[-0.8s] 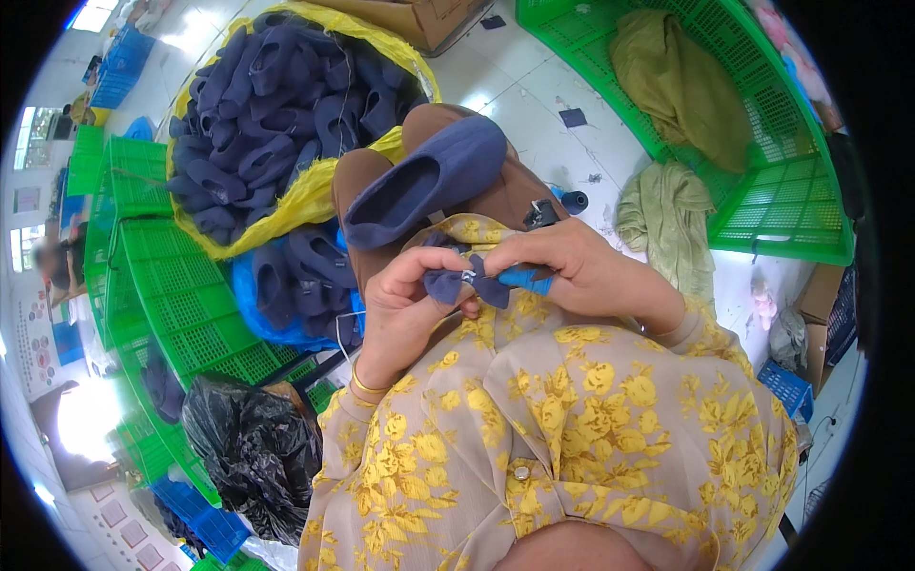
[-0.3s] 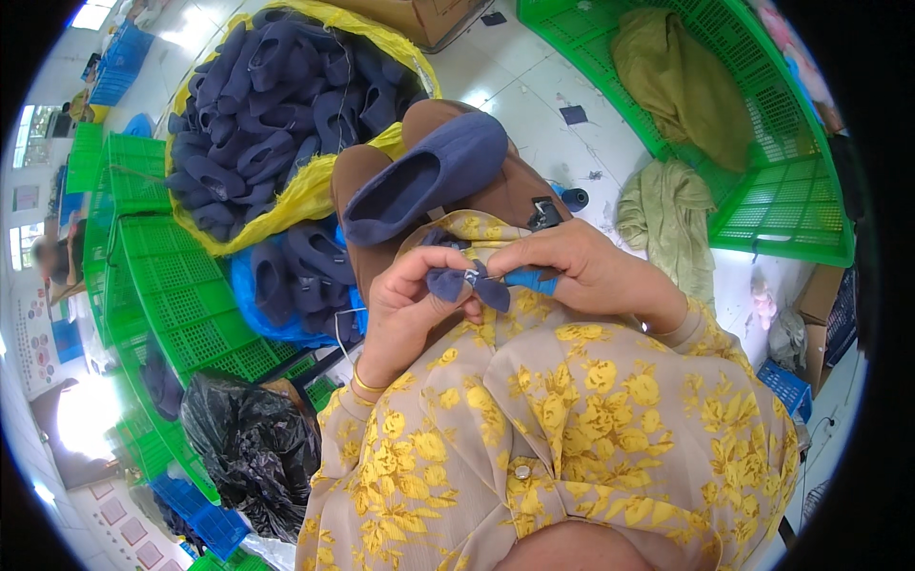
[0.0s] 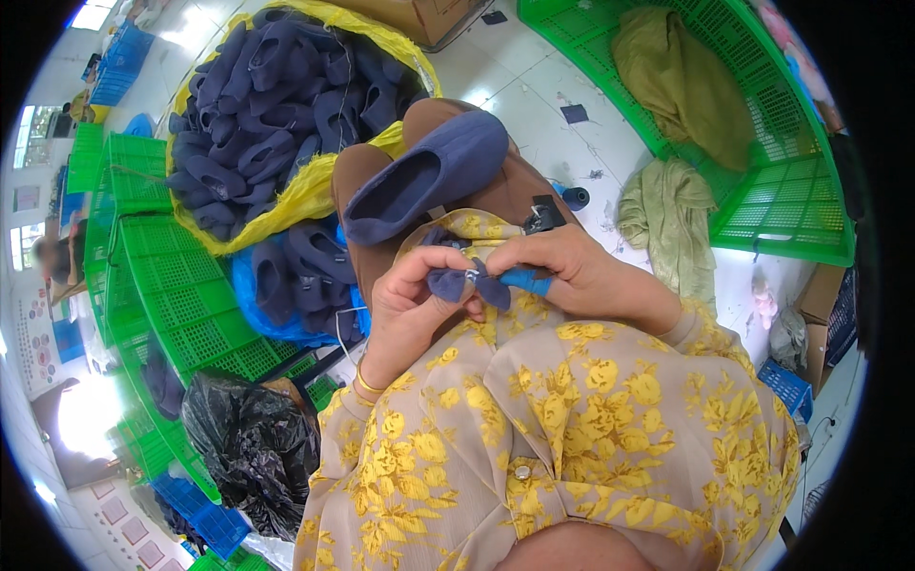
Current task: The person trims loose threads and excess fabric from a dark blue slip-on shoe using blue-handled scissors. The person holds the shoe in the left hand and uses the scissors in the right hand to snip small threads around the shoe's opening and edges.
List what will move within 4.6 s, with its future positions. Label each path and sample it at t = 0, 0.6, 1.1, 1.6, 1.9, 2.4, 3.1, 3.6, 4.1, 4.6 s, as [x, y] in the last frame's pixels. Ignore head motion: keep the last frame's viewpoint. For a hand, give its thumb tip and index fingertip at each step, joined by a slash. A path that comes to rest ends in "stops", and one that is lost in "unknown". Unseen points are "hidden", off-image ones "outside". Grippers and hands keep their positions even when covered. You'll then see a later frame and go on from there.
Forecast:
dark blue slip-on shoe: [427, 176] [427, 176] [427, 176] [427, 176] [427, 176] [427, 176] [436, 159] [429, 172] [424, 172] [427, 161]
small dark blue fabric bow: [469, 283] [473, 287] [477, 289] [469, 277] [476, 266] [465, 238] [484, 184] [477, 188] [473, 189] [468, 185]
black thread snip scissors: [542, 216] [537, 225] [539, 230] [543, 216] [589, 171] [675, 152] [528, 192] [516, 191] [504, 190] [493, 189]
left hand: [467, 285]/[464, 267] [470, 286]/[469, 272] [472, 289]/[474, 279] [478, 280]/[482, 269] [469, 271]/[476, 252] [455, 238]/[465, 226] [438, 201]/[440, 196] [457, 196]/[466, 199] [452, 194]/[462, 196] [466, 178]/[465, 192]
right hand: [538, 279]/[487, 272] [527, 280]/[491, 274] [504, 284]/[492, 269] [506, 283]/[483, 269] [551, 187]/[541, 177] [624, 167]/[618, 131] [502, 199]/[498, 185] stops

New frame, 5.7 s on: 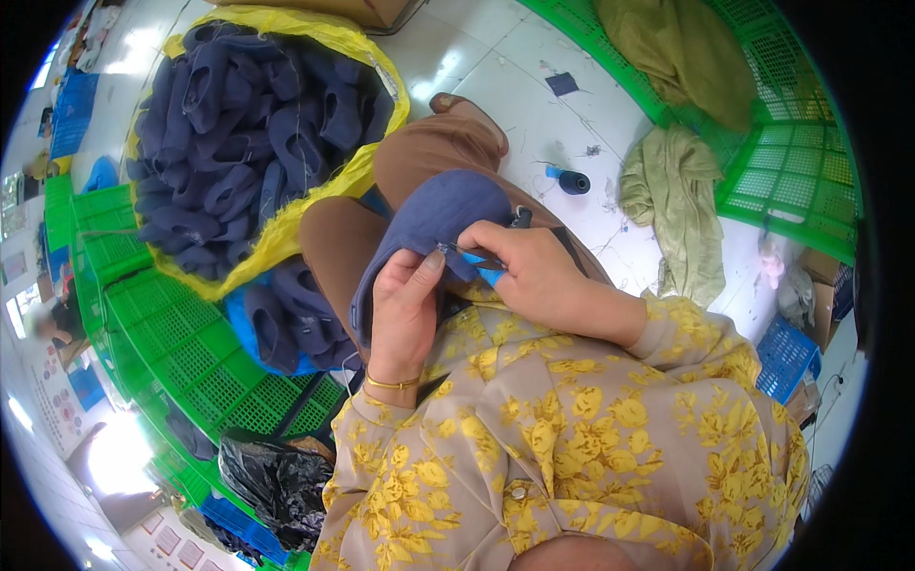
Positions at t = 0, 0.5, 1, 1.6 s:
black thread snip scissors: [489, 258] [493, 256] [509, 216] [613, 68]
left hand: [432, 258]/[441, 242] [438, 255]/[447, 235] [448, 257]/[457, 238] [442, 253]/[449, 260]
right hand: [491, 269]/[467, 249] [491, 263]/[472, 242] [470, 247]/[455, 223] [607, 58]/[583, 56]

